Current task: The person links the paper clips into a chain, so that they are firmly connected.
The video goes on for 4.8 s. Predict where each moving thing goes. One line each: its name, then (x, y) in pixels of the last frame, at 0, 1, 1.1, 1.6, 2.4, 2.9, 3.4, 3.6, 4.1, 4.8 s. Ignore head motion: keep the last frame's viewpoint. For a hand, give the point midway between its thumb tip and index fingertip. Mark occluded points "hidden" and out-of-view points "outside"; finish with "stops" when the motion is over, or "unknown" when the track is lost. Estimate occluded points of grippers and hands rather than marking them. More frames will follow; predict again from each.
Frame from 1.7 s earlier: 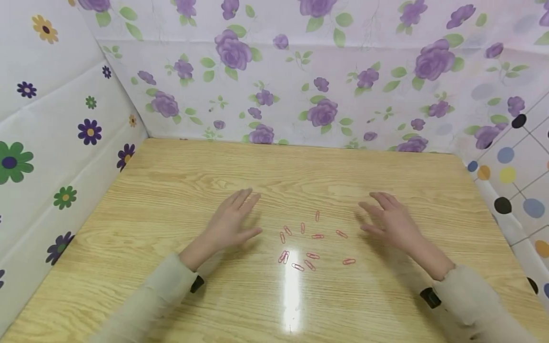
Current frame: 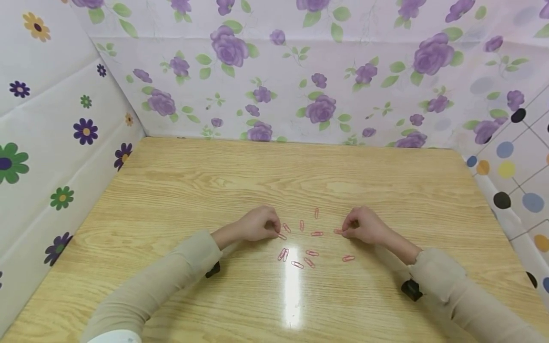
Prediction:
pink paper clip: (281, 235) (287, 223) (289, 222) (299, 222) (307, 220) (307, 221) (305, 222) (307, 224) (310, 225) hidden
pink paper clip: (340, 232) (339, 225) (338, 223) (330, 221) (315, 220) (314, 221) stops
left hand: (275, 233) (284, 222) (286, 221) (293, 220) (303, 219) (302, 220) (300, 219) (302, 221) (307, 225) (305, 227)
right hand: (338, 232) (337, 226) (336, 225) (328, 221) (314, 219) stops

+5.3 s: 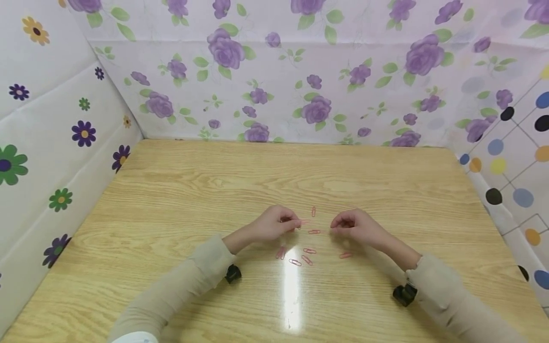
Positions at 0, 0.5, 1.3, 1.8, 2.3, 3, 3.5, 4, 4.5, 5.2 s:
pink paper clip: (305, 221) (299, 221) (295, 222) (292, 221) (290, 220) (292, 217) (295, 216) (295, 217) (296, 218) (292, 220)
pink paper clip: (313, 211) (313, 211) (313, 212) (310, 210) (306, 213) (308, 210) (303, 213) (301, 216) stops
left hand: (296, 226) (292, 225) (286, 225) (283, 224) (282, 223) (285, 220) (288, 218) (288, 219) (289, 220) (280, 221)
right hand: (327, 229) (316, 213) (308, 211) (305, 212) (304, 213) (307, 211) (302, 212) (300, 213) (299, 215) (300, 219)

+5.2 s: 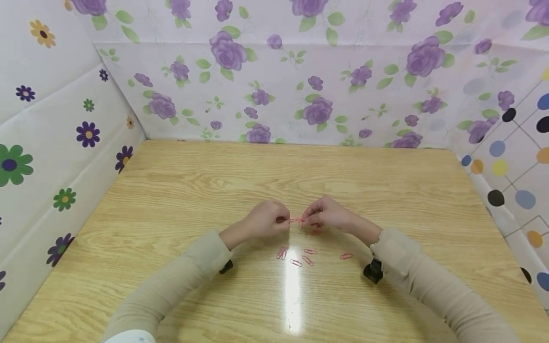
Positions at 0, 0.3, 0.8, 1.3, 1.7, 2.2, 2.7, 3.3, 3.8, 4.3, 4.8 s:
pink paper clip: (300, 220) (298, 221) (294, 224) (295, 222) (291, 220) (286, 216) (281, 213) stops
pink paper clip: (316, 232) (316, 232) (316, 232) (316, 232) (316, 232) (316, 232) (314, 233) (315, 230) (312, 223) (311, 219) (306, 215)
left hand: (281, 221) (280, 223) (285, 222) (287, 224) (284, 220) (278, 217) (273, 213) stops
right hand: (301, 220) (299, 220) (294, 219) (295, 214) (297, 213) (307, 220) (309, 232) (309, 226) (310, 219) (308, 218) (304, 213)

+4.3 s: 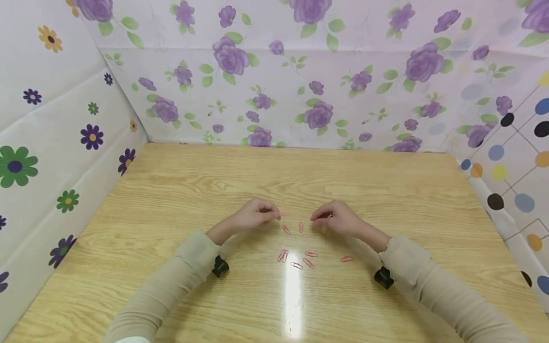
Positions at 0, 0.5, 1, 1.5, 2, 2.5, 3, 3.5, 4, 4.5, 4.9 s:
pink paper clip: (311, 221) (307, 217) (302, 215) (299, 215) (301, 214) (297, 216) (293, 218) (290, 219) (283, 217) stops
right hand: (309, 220) (305, 215) (301, 214) (299, 215) (303, 215) (298, 218) (293, 219) (291, 219) (298, 215) (299, 220) (298, 224)

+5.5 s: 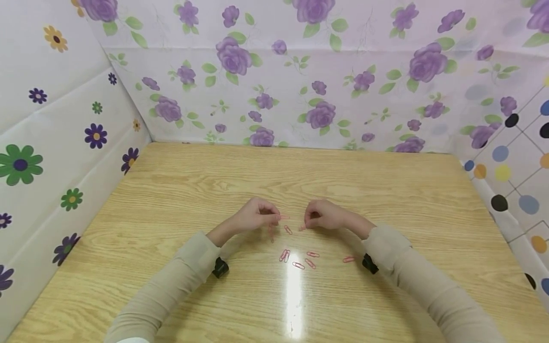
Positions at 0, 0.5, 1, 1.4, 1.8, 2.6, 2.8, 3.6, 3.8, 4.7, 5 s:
pink paper clip: (302, 228) (299, 214) (295, 210) (292, 210) (291, 210) (294, 213) (293, 213) (293, 215) stops
right hand: (303, 223) (300, 213) (296, 211) (293, 210) (294, 211) (295, 214) (295, 215) (318, 226) (324, 231) (347, 256) (344, 250)

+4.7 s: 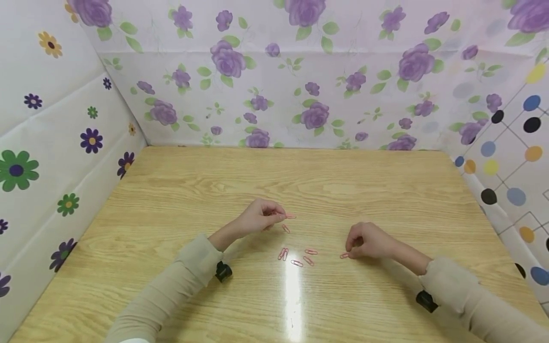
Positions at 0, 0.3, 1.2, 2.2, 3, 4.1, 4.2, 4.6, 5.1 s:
pink paper clip: (345, 255) (342, 248) (318, 219) (298, 208) (294, 207) stops
left hand: (282, 217) (282, 216) (281, 216) (278, 204) (282, 206) (286, 210) stops
right hand: (344, 252) (341, 247) (317, 218) (298, 207) (293, 207) (295, 208) (294, 208) (295, 209) (305, 222)

